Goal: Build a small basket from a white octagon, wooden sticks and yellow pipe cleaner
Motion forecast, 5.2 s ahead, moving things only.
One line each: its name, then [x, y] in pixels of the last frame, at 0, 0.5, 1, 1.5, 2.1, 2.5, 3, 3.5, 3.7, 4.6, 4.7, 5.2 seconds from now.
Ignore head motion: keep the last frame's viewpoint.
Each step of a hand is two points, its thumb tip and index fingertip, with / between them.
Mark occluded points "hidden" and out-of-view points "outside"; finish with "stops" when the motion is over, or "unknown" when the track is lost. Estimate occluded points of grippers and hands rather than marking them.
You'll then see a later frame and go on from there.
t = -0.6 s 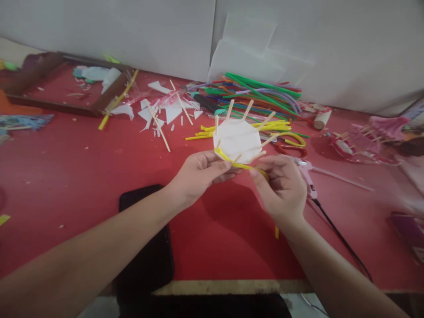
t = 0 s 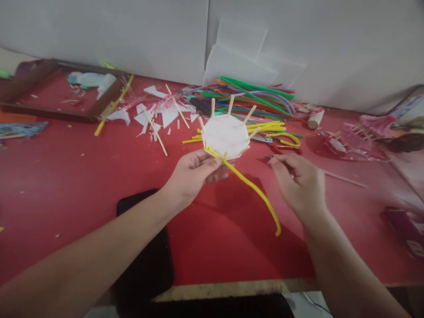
white octagon base with wooden sticks: [226, 137] [224, 136] [216, 132] [221, 134] [222, 135] [223, 135] [222, 135] [221, 135] [220, 135] [219, 135] stops
yellow pipe cleaner: [250, 184] [249, 182] [245, 174] [249, 181] [249, 184] [250, 184] [249, 182] [249, 180] [248, 181] [248, 179] [248, 179] [246, 175]
pink hot glue gun: [277, 159] [295, 162] [287, 171] [274, 183] [271, 183] [270, 182] [271, 180] [275, 179] [275, 179] [279, 175] [279, 176] [282, 154]
left hand: [228, 158]/[225, 160] [226, 156]/[226, 156] [220, 152]/[221, 152] [226, 155]/[225, 152] [227, 156]/[227, 155] [227, 157]/[227, 156] [226, 156]/[226, 155] [225, 155]/[226, 154] [224, 155]/[225, 153] stops
right hand: [276, 161]/[271, 166] [297, 177]/[306, 179] unknown

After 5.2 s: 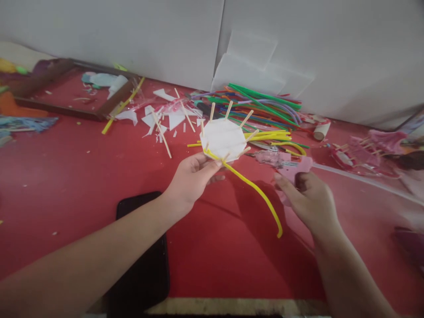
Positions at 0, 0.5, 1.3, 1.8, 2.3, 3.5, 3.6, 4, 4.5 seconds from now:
white octagon base with wooden sticks: [223, 140] [226, 141] [235, 148] [241, 153] [245, 157] [251, 156] [252, 155] [254, 155] [257, 156]
yellow pipe cleaner: [250, 184] [252, 186] [257, 182] [257, 185] [260, 182] [258, 185] [257, 186] [255, 186] [267, 192]
pink hot glue gun: [288, 163] [279, 172] [292, 175] stops
left hand: [228, 159]/[227, 158] [229, 160]/[229, 160] [241, 172]/[238, 168] [246, 178]/[244, 172] [250, 179]/[245, 176] [251, 188]/[254, 168] [252, 187]/[253, 168] [257, 190]/[252, 172] [251, 195]/[239, 176]
right hand: [276, 176]/[287, 190] [278, 178]/[290, 187] [264, 187]/[254, 178] [262, 186]/[259, 188] [261, 182]/[261, 185] [260, 183]/[260, 190] [260, 183]/[259, 191] [258, 184]/[261, 192] [258, 189]/[258, 195]

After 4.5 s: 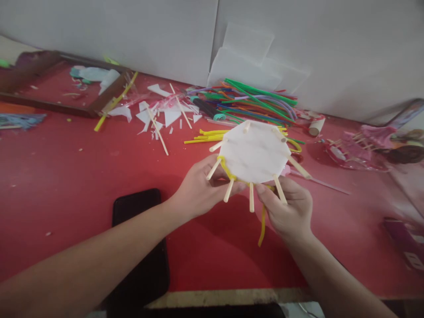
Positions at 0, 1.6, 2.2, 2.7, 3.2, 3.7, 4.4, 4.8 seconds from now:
white octagon base with wooden sticks: [254, 152] [267, 144] [265, 146] [253, 149] [241, 158] [239, 160] [235, 161] [236, 163]
yellow pipe cleaner: [264, 187] [276, 168] [274, 168] [264, 174] [253, 181] [252, 184] [245, 184] [242, 185]
black smartphone: [138, 249] hidden [146, 252] [152, 244] stops
right hand: [256, 185]/[256, 191] [276, 167]/[285, 179] [274, 170]/[285, 180] [265, 175]/[271, 181] [254, 179]/[260, 185] [253, 182]/[259, 189] [249, 186]/[245, 183] [249, 186]/[241, 187]

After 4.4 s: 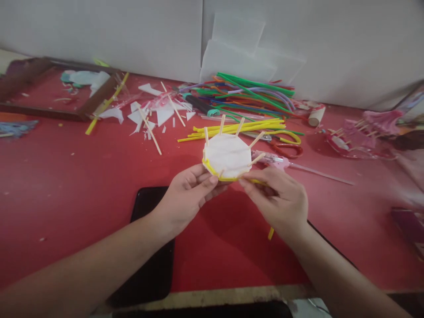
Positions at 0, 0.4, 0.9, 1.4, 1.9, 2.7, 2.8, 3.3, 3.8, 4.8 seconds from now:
white octagon base with wooden sticks: [227, 156] [229, 159] [227, 162] [227, 159] [227, 158] [212, 146] [212, 147] [208, 144] [199, 143] [208, 142]
yellow pipe cleaner: [238, 179] [236, 181] [232, 186] [230, 185] [227, 184] [234, 178] [234, 177] [229, 174] [222, 168] [221, 173]
pink hot glue gun: [276, 162] [276, 162] [276, 162] [276, 162] [276, 162] [275, 164] [275, 163] [371, 153] [338, 170] [277, 200]
left hand: [225, 175]/[228, 167] [226, 176]/[230, 166] [233, 184]/[233, 169] [232, 181]/[229, 182] [233, 185]/[233, 174] [219, 172]/[218, 165] [218, 173]/[218, 166] [216, 171]/[215, 163] [210, 166]/[208, 158] [223, 177]/[218, 161]
right hand: [244, 181]/[240, 179] [244, 182]/[236, 184] [241, 187]/[234, 187] [240, 186]/[231, 186] [238, 187]/[230, 186] [272, 177]/[288, 184] [275, 179]/[290, 186] [303, 162]/[308, 156] unknown

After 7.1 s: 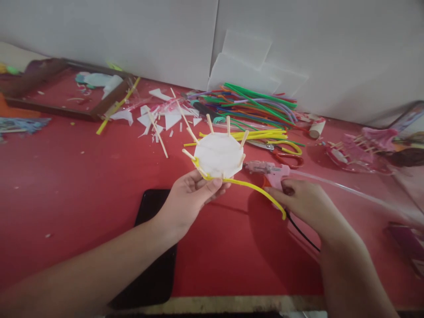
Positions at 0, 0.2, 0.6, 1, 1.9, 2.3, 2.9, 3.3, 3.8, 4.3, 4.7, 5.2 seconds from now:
white octagon base with wooden sticks: [219, 155] [219, 156] [225, 162] [220, 157] [222, 163] [224, 161] [224, 164] [224, 162] [227, 162] [231, 166] [230, 168] [228, 169]
yellow pipe cleaner: [242, 183] [240, 183] [242, 191] [244, 187] [233, 193] [232, 190] [230, 188] [233, 189] [237, 191] stops
left hand: [224, 178]/[221, 174] [226, 178]/[222, 174] [229, 185]/[228, 179] [224, 178]/[224, 175] [231, 188]/[228, 177] [231, 182]/[231, 176] [231, 184]/[229, 181] [234, 187]/[232, 178] [240, 194]/[242, 182] [241, 198]/[244, 188] [236, 188]/[239, 185] [233, 188]/[235, 182]
right hand: [267, 187]/[289, 201] [281, 184]/[285, 191] [252, 197]/[245, 196] [253, 196]/[252, 196] [245, 205]/[235, 203] [242, 201]/[232, 197] [234, 198]/[226, 196] [235, 199]/[230, 199] [236, 192]/[238, 203] [235, 195]/[251, 207] [237, 194]/[244, 204] [244, 198]/[244, 198]

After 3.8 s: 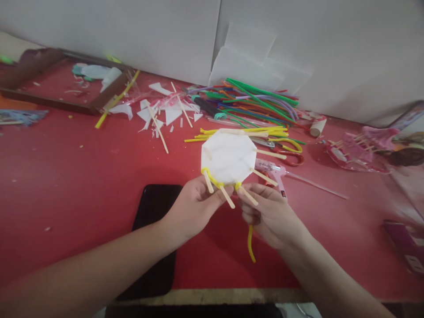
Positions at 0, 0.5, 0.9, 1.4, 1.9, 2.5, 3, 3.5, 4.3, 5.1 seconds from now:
white octagon base with wooden sticks: [229, 158] [232, 162] [231, 164] [229, 166] [232, 167] [234, 166] [236, 162] stops
left hand: [240, 190]/[243, 178] [241, 193]/[245, 184] [237, 184]/[240, 181] [234, 184]/[236, 178] [237, 190]/[236, 177] [238, 190]/[238, 174] [242, 196]/[238, 172] [241, 191]/[236, 174] [244, 198]/[240, 177] [242, 191]/[236, 175]
right hand: [237, 188]/[239, 199] [236, 191]/[251, 203] [237, 190]/[245, 200] [245, 194]/[244, 194] [252, 189]/[250, 189] [251, 187]/[254, 190] [248, 185]/[247, 190] [245, 188]/[247, 194] [239, 193]/[239, 195] [235, 193]/[238, 199]

